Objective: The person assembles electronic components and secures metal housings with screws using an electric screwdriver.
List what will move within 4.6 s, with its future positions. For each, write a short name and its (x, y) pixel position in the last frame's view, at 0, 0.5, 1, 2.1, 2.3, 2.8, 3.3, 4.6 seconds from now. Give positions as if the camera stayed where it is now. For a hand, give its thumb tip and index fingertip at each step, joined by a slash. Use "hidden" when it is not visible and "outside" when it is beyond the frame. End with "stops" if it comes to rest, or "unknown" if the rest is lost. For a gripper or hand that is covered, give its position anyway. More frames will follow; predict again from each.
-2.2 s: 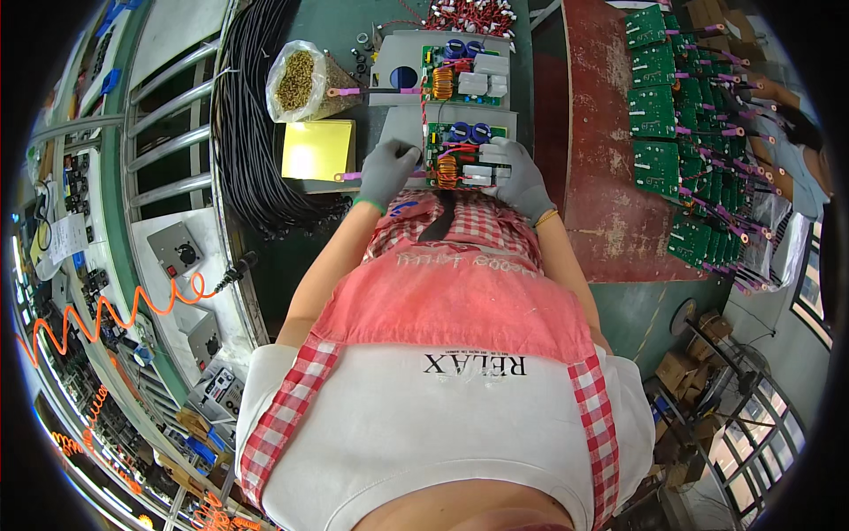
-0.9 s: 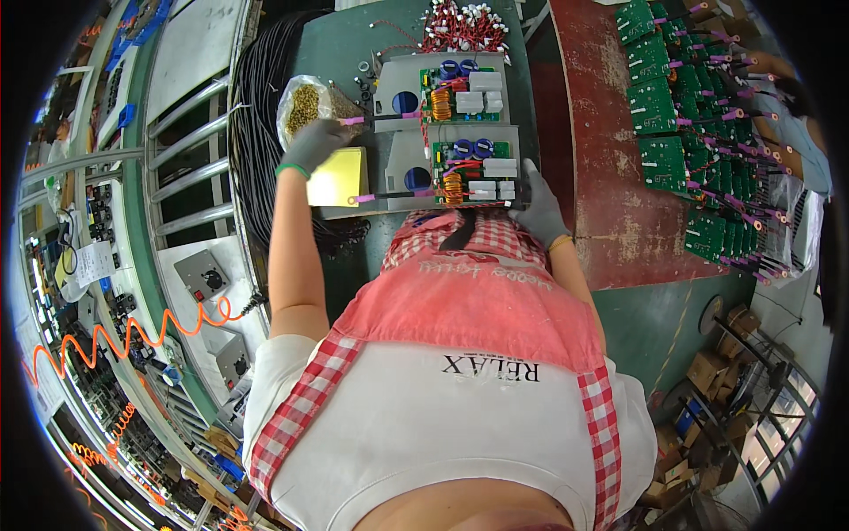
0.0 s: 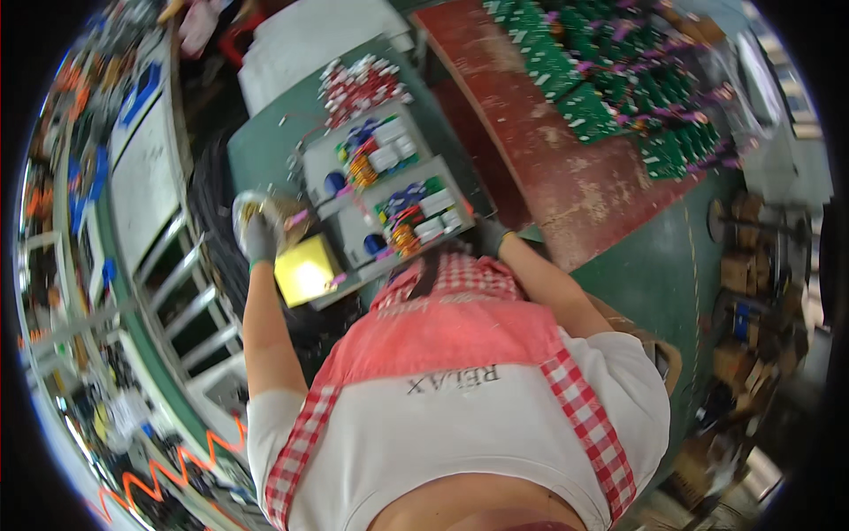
orange and black electric screwdriver: hidden (470, 198) (512, 169) (613, 151) (572, 185) (510, 169) (459, 156) (382, 153)
left hand: (259, 223)/(254, 211) (241, 214)/(245, 207) (222, 225)/(225, 230) (379, 201)/(397, 198) (387, 197)/(404, 194) (377, 211)/(391, 202) (372, 217)/(381, 218) (392, 215)/(380, 217)
right hand: (461, 233)/(450, 238) (492, 213)/(488, 219) (528, 154)/(525, 161) (634, 137)/(635, 94) (611, 189)/(621, 120) (520, 162)/(523, 88) (450, 157)/(443, 90) (356, 162)/(360, 145)

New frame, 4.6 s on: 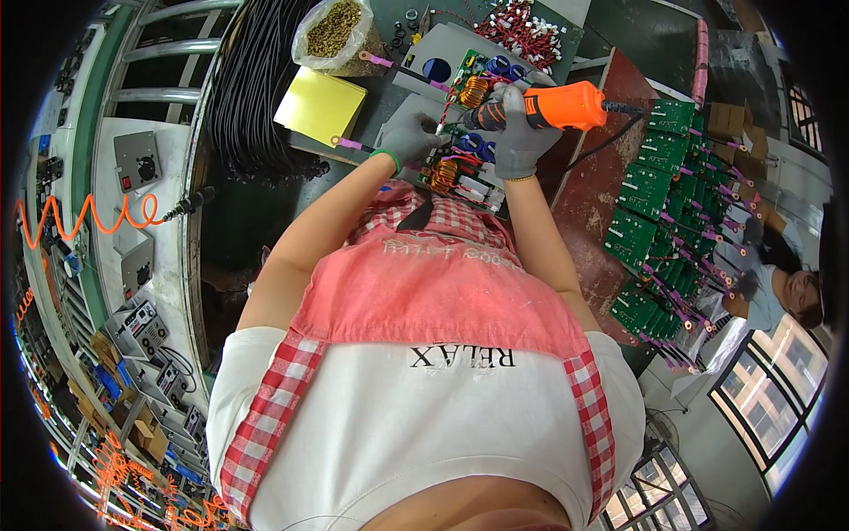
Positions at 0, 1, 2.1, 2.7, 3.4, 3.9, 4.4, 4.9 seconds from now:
orange and black electric screwdriver: (537, 109) (503, 98) (490, 106) (484, 109) (618, 289) (586, 364) (613, 338) (596, 276)
left hand: (448, 141)/(431, 130) (442, 140)/(430, 134) (445, 139)/(432, 134) (445, 138)/(430, 130) (402, 126)/(420, 118) (462, 173)/(472, 189) (475, 180)/(484, 196) (466, 209)/(469, 217)
right hand: (511, 88)/(529, 82) (460, 95)/(473, 75) (448, 116)/(451, 94) (445, 114)/(449, 95) (614, 278)/(670, 265) (575, 370)/(637, 362) (603, 335)/(653, 322) (577, 261)/(609, 243)

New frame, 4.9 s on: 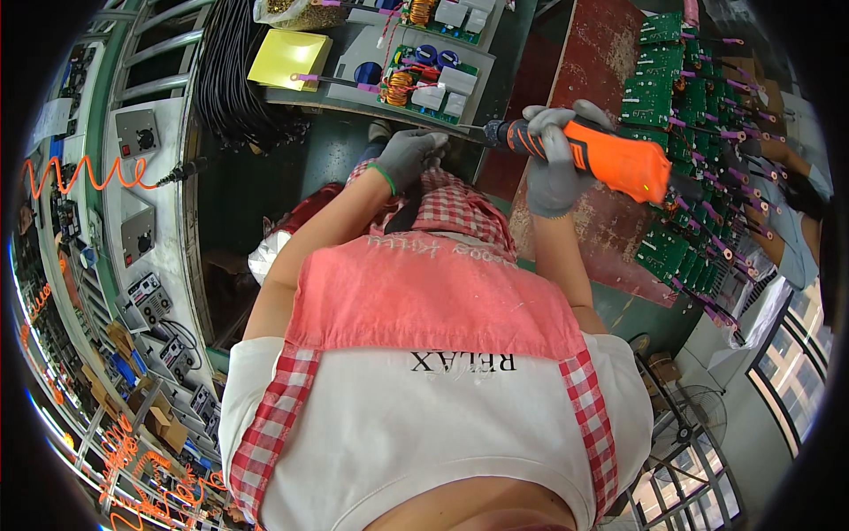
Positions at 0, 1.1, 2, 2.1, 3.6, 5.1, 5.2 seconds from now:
orange and black electric screwdriver: (581, 150) (553, 139) (579, 158) (577, 158) (546, 130) (548, 106) (537, 102)
left hand: (438, 132)/(445, 143) (447, 132)/(452, 135) (449, 127)/(458, 138) (449, 127)/(460, 138) (442, 121)/(450, 123) (394, 120)/(410, 118) (382, 111)/(399, 114)
right hand: (550, 133)/(584, 103) (502, 126)/(527, 96) (549, 144)/(582, 107) (549, 144)/(581, 106) (513, 111)/(542, 87) (501, 101)/(520, 44) (494, 108)/(515, 41)

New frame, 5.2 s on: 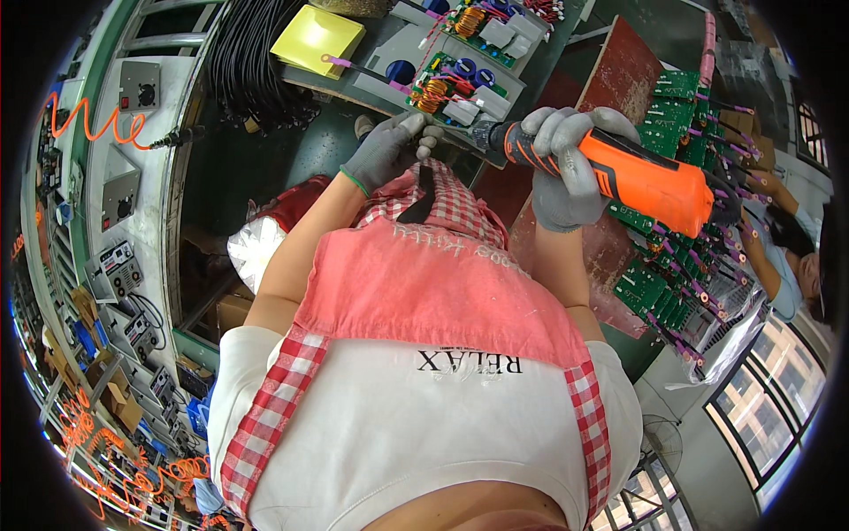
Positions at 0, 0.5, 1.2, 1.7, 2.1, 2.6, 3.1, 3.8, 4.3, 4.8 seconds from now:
orange and black electric screwdriver: (608, 166) (572, 116) (535, 96) (486, 87) (475, 80) (462, 88) (449, 43) (613, 186) (634, 191) (636, 155)
left hand: (417, 119)/(431, 124) (402, 102)/(412, 115) (400, 109)/(411, 130) (393, 102)/(409, 112) (399, 98)/(414, 106) (400, 97)/(414, 105) (396, 94)/(408, 101) (444, 104)/(450, 123) (469, 94)/(474, 116) (489, 88)/(493, 118)
right hand: (566, 158)/(606, 107) (530, 113)/(565, 57) (491, 95)/(515, 42) (441, 82)/(460, 48) (422, 80)/(438, 48) (408, 86)/(416, 63) (402, 60)/(410, 38) (603, 178)/(648, 144) (623, 190)/(671, 161) (617, 133)/(656, 119)

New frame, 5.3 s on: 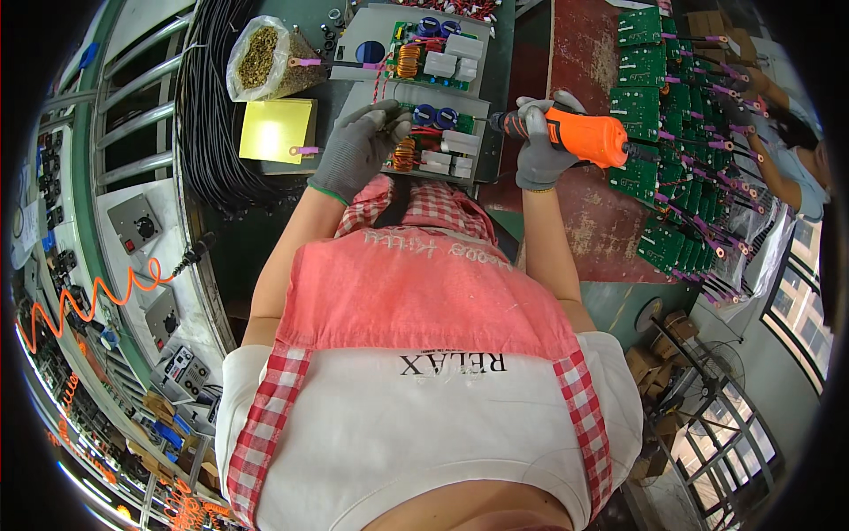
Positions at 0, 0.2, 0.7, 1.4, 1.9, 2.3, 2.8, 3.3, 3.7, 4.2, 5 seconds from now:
orange and black electric screwdriver: (568, 134) (561, 132) (562, 95) (548, 85) outside outside outside outside (610, 88) (628, 152) (616, 152)
left hand: (380, 113)/(398, 106) (379, 106)/(394, 98) (405, 96)/(417, 101) (395, 75)/(403, 84) (396, 47)/(408, 57) (424, 47)/(408, 30) (422, 38)/(408, 24) (386, 32)/(393, 30) (409, 51)/(427, 54) (423, 57)/(444, 75) (431, 78)/(457, 88)
right hand: (532, 112)/(561, 96) (521, 115)/(546, 96) (517, 94)/(534, 71) (507, 86)/(542, 26) outside outside outside outside (602, 69)/(646, 37) (619, 138)/(666, 105) (598, 129)/(639, 99)

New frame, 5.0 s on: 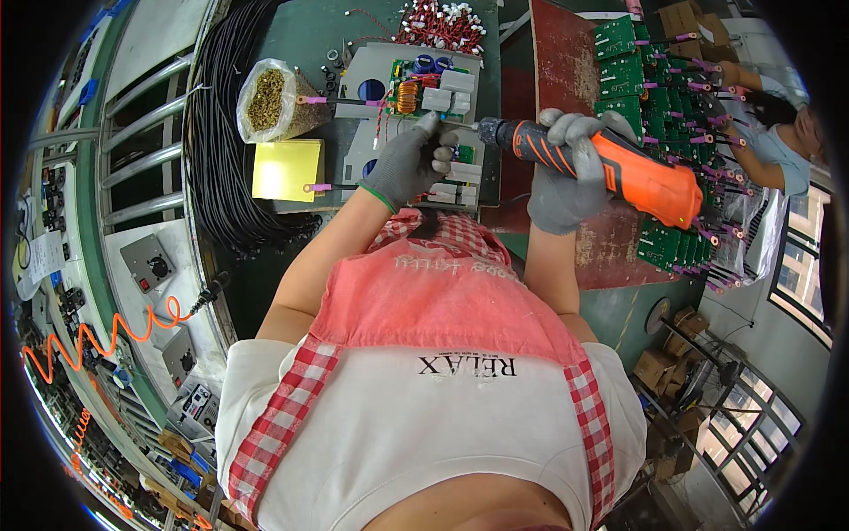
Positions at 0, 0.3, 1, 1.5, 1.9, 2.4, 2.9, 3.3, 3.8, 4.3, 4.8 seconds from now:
orange and black electric screwdriver: (594, 162) (561, 130) (550, 123) (500, 136) (519, 94) (533, 101) (536, 124) (500, 90) (448, 70) (393, 64) (481, 95)
left hand: (427, 113)/(451, 120) (422, 143)/(437, 141) (397, 146)/(411, 144) unknown
right hand: (576, 145)/(609, 112) (530, 109)/(556, 93) (519, 105)/(543, 90) (464, 134)/(459, 113) (471, 104)/(475, 85) (487, 106)/(494, 63) (489, 125)/(512, 71) (459, 90)/(480, 43) (408, 74)/(422, 46) (358, 90)/(358, 73) (434, 95)/(451, 54)

